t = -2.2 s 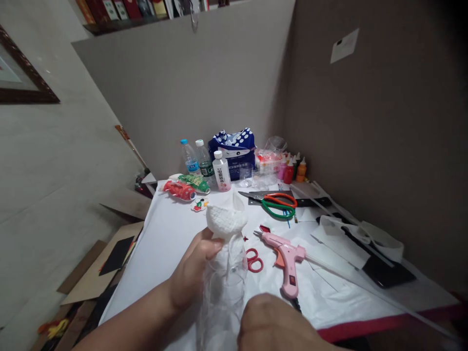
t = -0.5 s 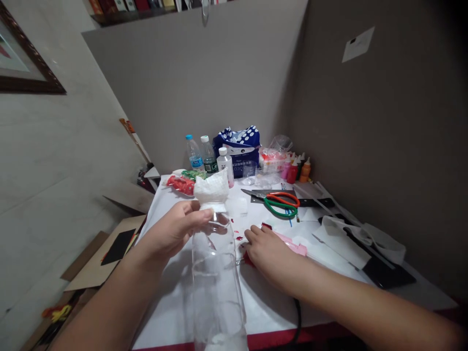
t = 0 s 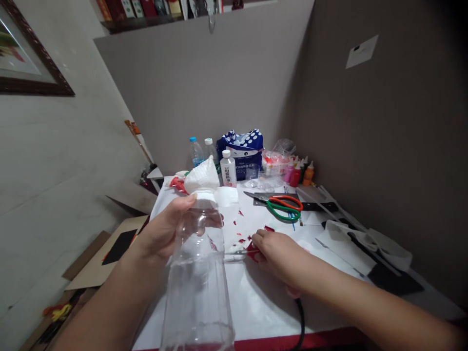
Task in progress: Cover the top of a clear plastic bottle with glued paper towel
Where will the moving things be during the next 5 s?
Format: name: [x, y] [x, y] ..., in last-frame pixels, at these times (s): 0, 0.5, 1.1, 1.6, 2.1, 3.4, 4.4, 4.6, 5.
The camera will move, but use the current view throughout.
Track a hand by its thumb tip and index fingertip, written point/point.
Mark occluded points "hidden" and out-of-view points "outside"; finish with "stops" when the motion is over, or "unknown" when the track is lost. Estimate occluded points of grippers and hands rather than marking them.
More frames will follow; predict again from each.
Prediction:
clear plastic bottle with paper towel ends: [197, 288] [201, 300] [195, 298] [180, 196] [176, 162] [189, 166] [210, 172] stops
small red-handled scissors: [249, 252] [300, 203] [281, 215] [280, 213] [293, 209] [270, 264] [256, 254] stops
left hand: [200, 194]/[217, 207] [231, 216]/[239, 238] [240, 219]/[249, 254] [239, 248]/[242, 209] [232, 242]/[236, 213] [228, 221]/[224, 206] [229, 218]/[227, 216] stops
right hand: [262, 253]/[258, 252] [279, 209]/[276, 204] [261, 221]/[271, 214] [260, 225]/[267, 218] [270, 218]/[276, 215] [272, 277]/[286, 286] [255, 272]/[279, 277] [256, 268]/[276, 278] [261, 266]/[274, 280]

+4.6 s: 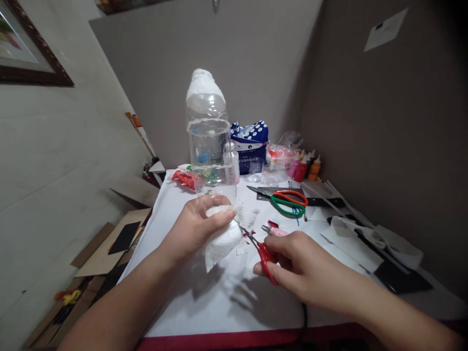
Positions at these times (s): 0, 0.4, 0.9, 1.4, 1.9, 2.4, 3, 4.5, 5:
left hand: [234, 211]/[231, 208] [235, 214]/[234, 211] [235, 213]/[233, 208] [227, 210]/[236, 209] [218, 198]/[236, 206] [222, 202]/[236, 211] [228, 203]/[240, 214] [230, 200]/[240, 213] [230, 202]/[237, 216]
right hand: [261, 263]/[282, 273] [266, 262]/[279, 275] [273, 265]/[293, 273] [277, 264]/[287, 272] [268, 255]/[287, 264] [267, 260]/[282, 268] [272, 260]/[284, 267] [264, 258]/[275, 260] [264, 259]/[278, 263]

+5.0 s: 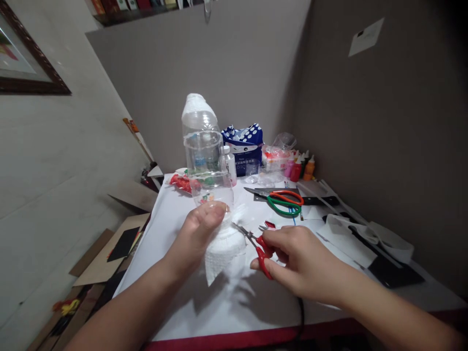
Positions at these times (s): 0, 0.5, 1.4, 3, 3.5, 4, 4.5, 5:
small red-handled scissors: [256, 244] [254, 237] [254, 237] [252, 234] [252, 235] [251, 229] [254, 225] [268, 202]
left hand: [223, 204]/[231, 217] [221, 200]/[235, 211] [220, 200]/[231, 213] [221, 200]/[233, 214] [226, 205]/[236, 218] [222, 199]/[234, 214] [214, 195]/[228, 212] [214, 195]/[226, 211]
right hand: [258, 259]/[273, 262] [261, 246]/[269, 251] [260, 247]/[270, 254] [258, 245]/[269, 255] [257, 246]/[265, 247] [256, 239]/[265, 249] [258, 242]/[274, 243] [256, 218]/[261, 215]

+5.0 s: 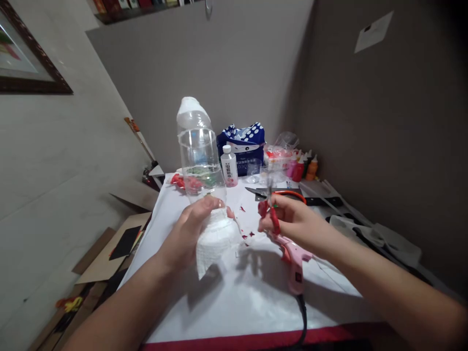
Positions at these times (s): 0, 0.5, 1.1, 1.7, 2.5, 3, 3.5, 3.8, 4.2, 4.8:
clear plastic bottle with paper towel ends: [201, 170] [196, 167] [147, 151] [149, 171] [195, 275] [223, 273] [204, 276] [218, 263] [223, 254] [232, 276]
small red-handled scissors: [270, 203] [244, 204] [250, 203] hidden hidden hidden [253, 211] [252, 210] [257, 201] [261, 237]
left hand: [215, 196]/[227, 212] [205, 190]/[222, 203] [189, 191]/[201, 188] [217, 204]/[215, 188] [222, 213]/[221, 217] [220, 222]/[230, 228] [222, 214]/[233, 212] [218, 206]/[227, 201] [215, 207]/[222, 192] [225, 228]/[234, 206]
right hand: [258, 219]/[263, 216] [232, 225]/[235, 209] [249, 201]/[250, 197] [235, 205]/[234, 216] [252, 201]/[250, 195] [253, 214]/[249, 207] [247, 195]/[240, 187] [253, 213]/[253, 205] [257, 204]/[258, 201] [270, 249]/[277, 265]

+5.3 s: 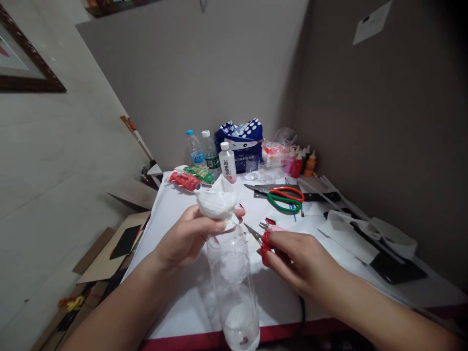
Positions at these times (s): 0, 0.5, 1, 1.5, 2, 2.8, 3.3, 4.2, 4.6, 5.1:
small red-handled scissors: [263, 241] [258, 227] [254, 227] [260, 224] [257, 226] [258, 226] [259, 230] [258, 232] [260, 232] [264, 243]
left hand: [226, 225]/[237, 204] [222, 224]/[240, 205] [223, 223]/[244, 210] [223, 223]/[245, 210] [224, 225]/[246, 211] [225, 224]/[244, 209] [227, 223]/[247, 213] [228, 228]/[247, 214] [229, 230]/[250, 215] [232, 229]/[250, 219]
right hand: [266, 251]/[272, 262] [266, 237]/[274, 236] [262, 234]/[268, 234] [266, 230]/[272, 228] [263, 227]/[268, 227] [265, 227]/[274, 229] [268, 233]/[275, 233] [267, 239]/[277, 240] [273, 235]/[281, 242] [275, 255]/[281, 256]

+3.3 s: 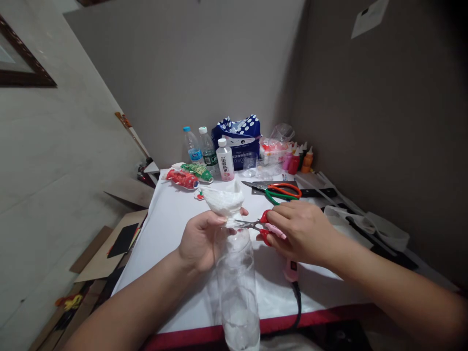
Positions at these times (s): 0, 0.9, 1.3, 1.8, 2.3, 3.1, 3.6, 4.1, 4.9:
small red-handled scissors: [257, 225] [255, 228] [257, 228] [262, 239] [258, 239] [259, 234] [259, 235] [262, 237] [272, 200]
left hand: [225, 220]/[245, 210] [225, 224]/[245, 210] [226, 226]/[248, 211] [230, 225]/[247, 215] [234, 225]/[244, 215] [229, 220]/[244, 211] [231, 222]/[245, 212] [234, 221]/[250, 213] [237, 217]/[257, 217]
right hand: [266, 228]/[273, 228] [265, 235]/[275, 236] [270, 231]/[279, 237] [273, 250]/[278, 251] [268, 250]/[271, 249] [269, 242]/[272, 249] [268, 243]/[273, 247] [273, 237]/[279, 243] [280, 197]/[295, 193]

